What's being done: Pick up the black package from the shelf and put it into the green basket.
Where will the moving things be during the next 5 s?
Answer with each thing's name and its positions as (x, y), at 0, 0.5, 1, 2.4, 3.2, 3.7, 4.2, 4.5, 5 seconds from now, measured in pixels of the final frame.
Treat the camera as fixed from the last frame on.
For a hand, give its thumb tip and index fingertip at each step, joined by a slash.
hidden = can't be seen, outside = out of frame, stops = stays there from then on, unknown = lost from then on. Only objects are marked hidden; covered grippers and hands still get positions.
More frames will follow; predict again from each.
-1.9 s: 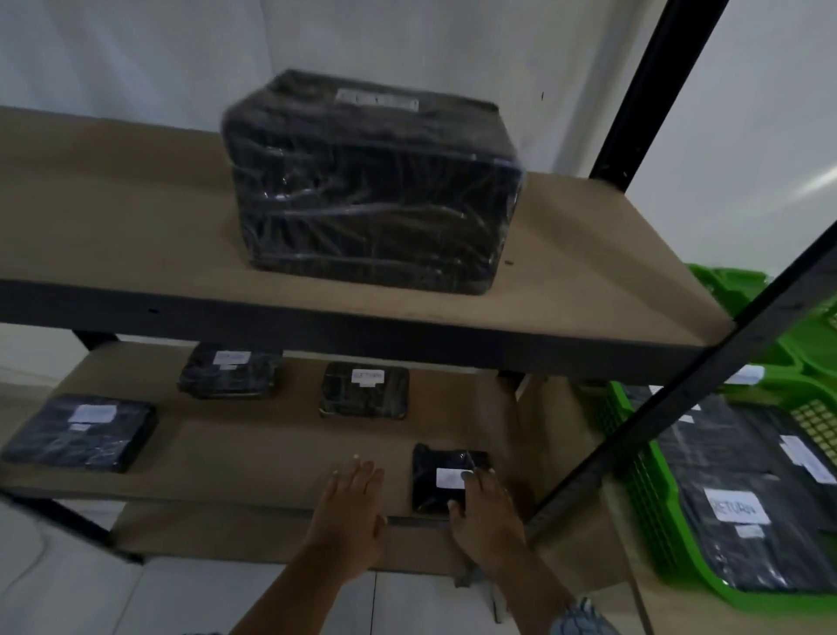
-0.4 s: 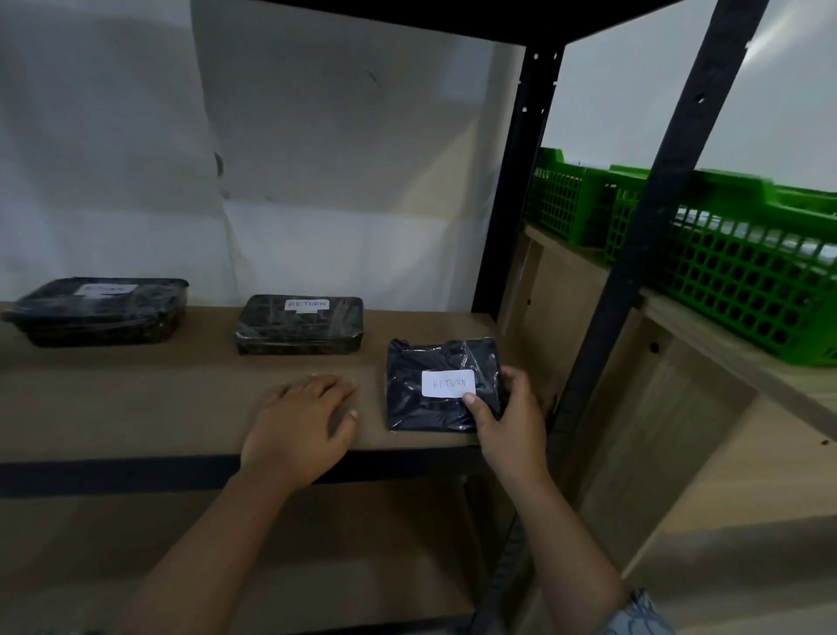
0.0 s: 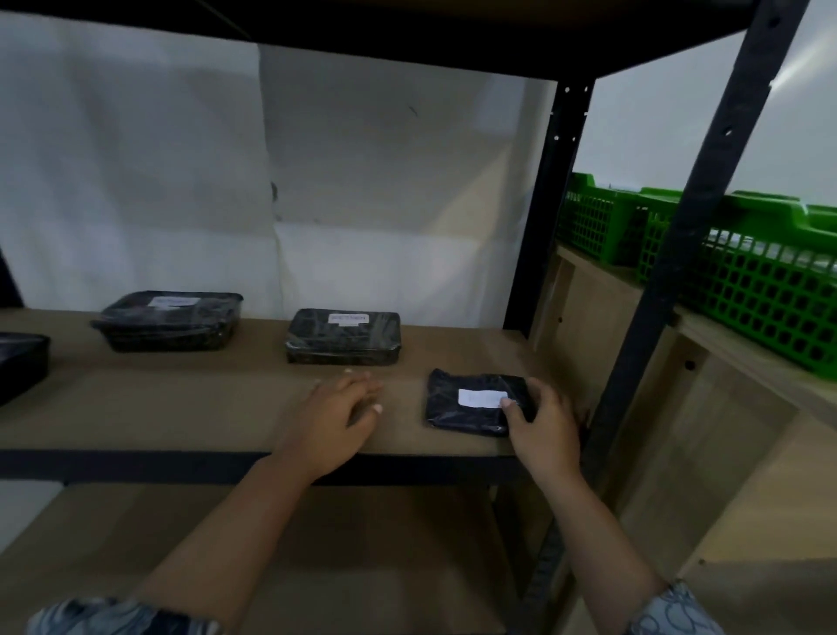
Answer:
black wrapped package with RETURN label: (344, 335) (344, 335) (344, 336) (351, 328) (774, 133) outside outside outside outside
left hand: (382, 403)/(383, 379) (302, 405)/(295, 381) (295, 406)/(295, 379) (292, 389)/(280, 387) (566, 165)/(530, 116) outside outside outside outside/(815, 165)
right hand: (506, 392)/(529, 373) (397, 336)/(414, 317) (358, 328)/(388, 344) (394, 315)/(398, 303) outside outside outside outside outside

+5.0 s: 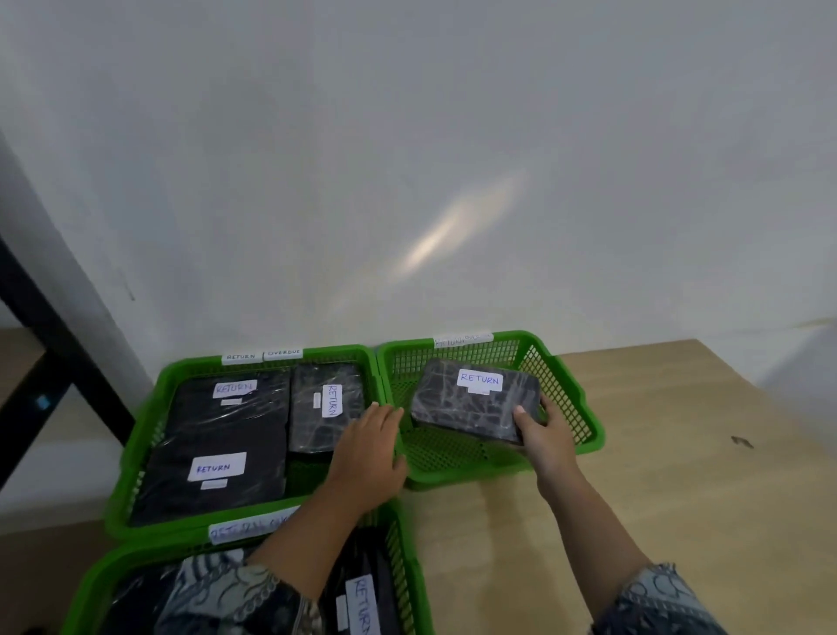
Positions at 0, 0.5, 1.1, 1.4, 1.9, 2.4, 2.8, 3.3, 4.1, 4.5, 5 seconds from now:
black wrapped package with RETURN label: (475, 399) (445, 390) (435, 387) (442, 395) stops
left hand: (404, 448)/(400, 398) (403, 424)/(387, 385) (404, 421)/(386, 385) (411, 417)/(389, 378) (353, 524)/(330, 467) outside outside outside outside outside outside
right hand: (515, 407)/(535, 393) (475, 385)/(490, 371) (468, 386)/(487, 380) (461, 398)/(474, 381) (389, 487)/(391, 448) outside outside outside outside outside outside

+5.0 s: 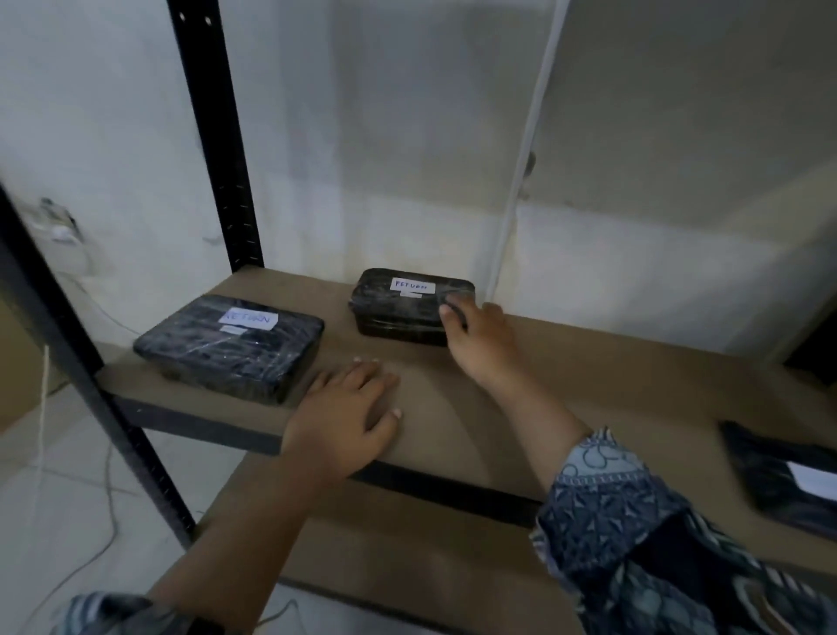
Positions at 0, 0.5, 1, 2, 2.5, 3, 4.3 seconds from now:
black wrapped package with RETURN label: (412, 305) (436, 318) (441, 328) (575, 304) outside hidden outside
left hand: (399, 406)/(398, 366) (397, 416)/(399, 368) (397, 414)/(397, 369) (420, 417)/(433, 366) outside unknown
right hand: (445, 306)/(446, 297) (466, 343)/(501, 321) (468, 365)/(501, 316) (676, 291)/(661, 303) unknown

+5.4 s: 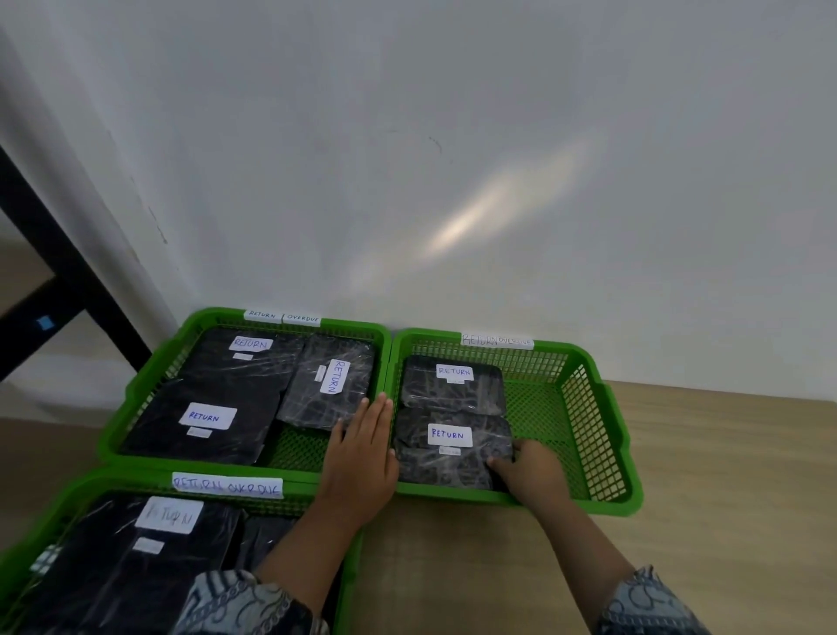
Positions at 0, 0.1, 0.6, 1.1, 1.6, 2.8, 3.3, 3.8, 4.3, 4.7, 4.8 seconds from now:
left hand: (389, 447)/(385, 402) (390, 447)/(385, 404) (361, 468)/(355, 409) outside/(77, 600) outside outside outside outside outside outside outside
right hand: (488, 455)/(501, 459) (488, 455)/(501, 457) (459, 455)/(476, 423) outside/(166, 582) outside outside outside outside outside outside outside

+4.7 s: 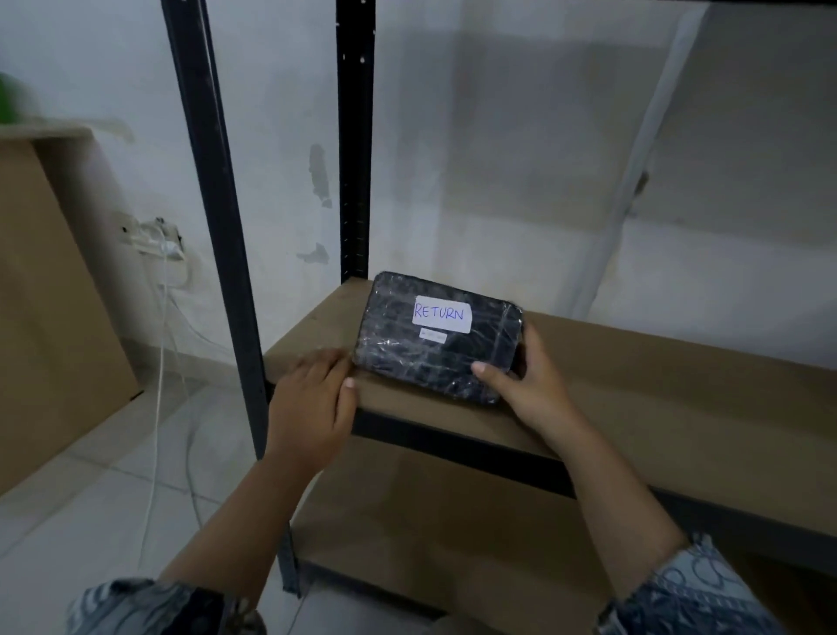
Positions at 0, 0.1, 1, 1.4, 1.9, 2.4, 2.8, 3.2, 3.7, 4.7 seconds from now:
black wrapped package with RETURN label: (438, 336) (443, 337) (454, 336) (547, 297) outside hidden hidden hidden outside outside
left hand: (348, 375)/(346, 365) (346, 377)/(343, 360) (350, 372)/(343, 369) (385, 313)/(382, 311) outside unknown
right hand: (470, 364)/(503, 309) (477, 365)/(510, 308) (506, 348)/(504, 331) (643, 299)/(630, 293) outside unknown

